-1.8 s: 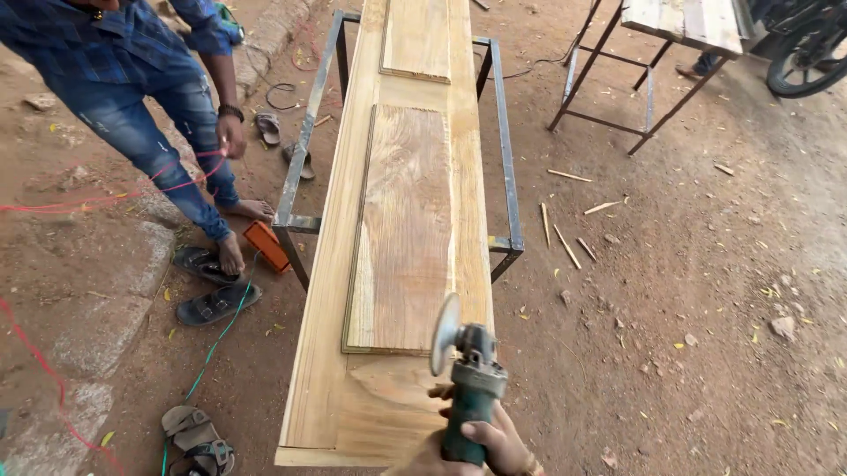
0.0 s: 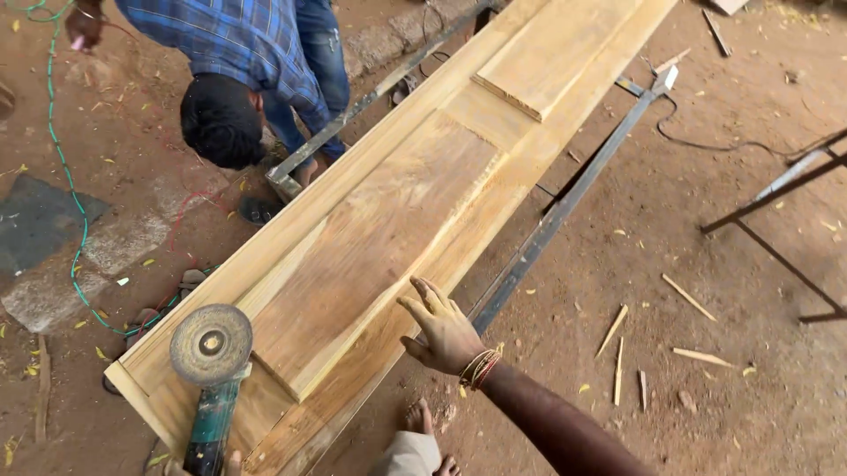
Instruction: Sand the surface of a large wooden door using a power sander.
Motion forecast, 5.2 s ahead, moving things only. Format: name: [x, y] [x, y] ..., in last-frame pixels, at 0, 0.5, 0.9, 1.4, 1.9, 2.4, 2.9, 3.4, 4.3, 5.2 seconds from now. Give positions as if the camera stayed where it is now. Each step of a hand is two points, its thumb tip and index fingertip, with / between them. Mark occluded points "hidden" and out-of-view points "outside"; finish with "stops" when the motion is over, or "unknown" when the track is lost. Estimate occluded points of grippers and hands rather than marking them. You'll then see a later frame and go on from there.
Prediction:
right hand: [408, 339]/[405, 293] [406, 225]/[414, 189] [478, 219]/[476, 192] [550, 177]/[543, 158] [493, 254]/[465, 230] [544, 184]/[522, 158] [557, 137]/[545, 117] [572, 117]/[546, 114] [632, 77]/[614, 78] [617, 52]/[593, 66]

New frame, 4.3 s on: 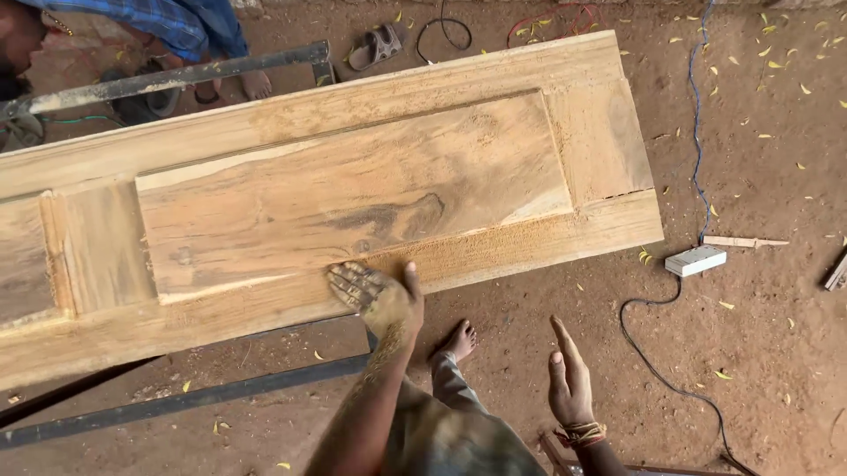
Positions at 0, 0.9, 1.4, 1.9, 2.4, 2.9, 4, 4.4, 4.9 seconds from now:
left hand: [411, 267]/[359, 266] [456, 253]/[399, 250] [455, 245]/[394, 255] [563, 222]/[516, 215] [495, 250]/[444, 244] [550, 245]/[493, 240] [334, 248]/[277, 257] [215, 198]/[140, 203] [82, 260]/[9, 284]
right hand: [556, 357]/[559, 326] [557, 311]/[531, 288] [611, 227]/[579, 215] [594, 231]/[577, 214] [585, 211]/[566, 195] [482, 148]/[474, 110] [467, 186]/[470, 181] [470, 190]/[456, 153] [424, 165]/[412, 132]

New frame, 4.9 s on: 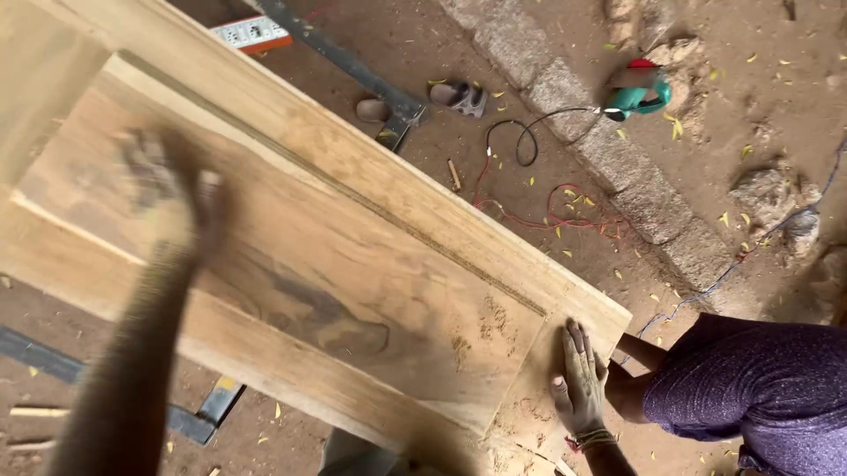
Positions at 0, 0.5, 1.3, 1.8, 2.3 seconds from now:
left hand: [220, 175]/[144, 137] [484, 344]/[472, 285] [392, 273]/[366, 228] [529, 390]/[550, 352] [476, 437]/[482, 413]
right hand: [558, 372]/[570, 329] [540, 348]/[545, 307] [566, 356]/[556, 319] [519, 398]/[516, 358] [507, 384]/[493, 361]

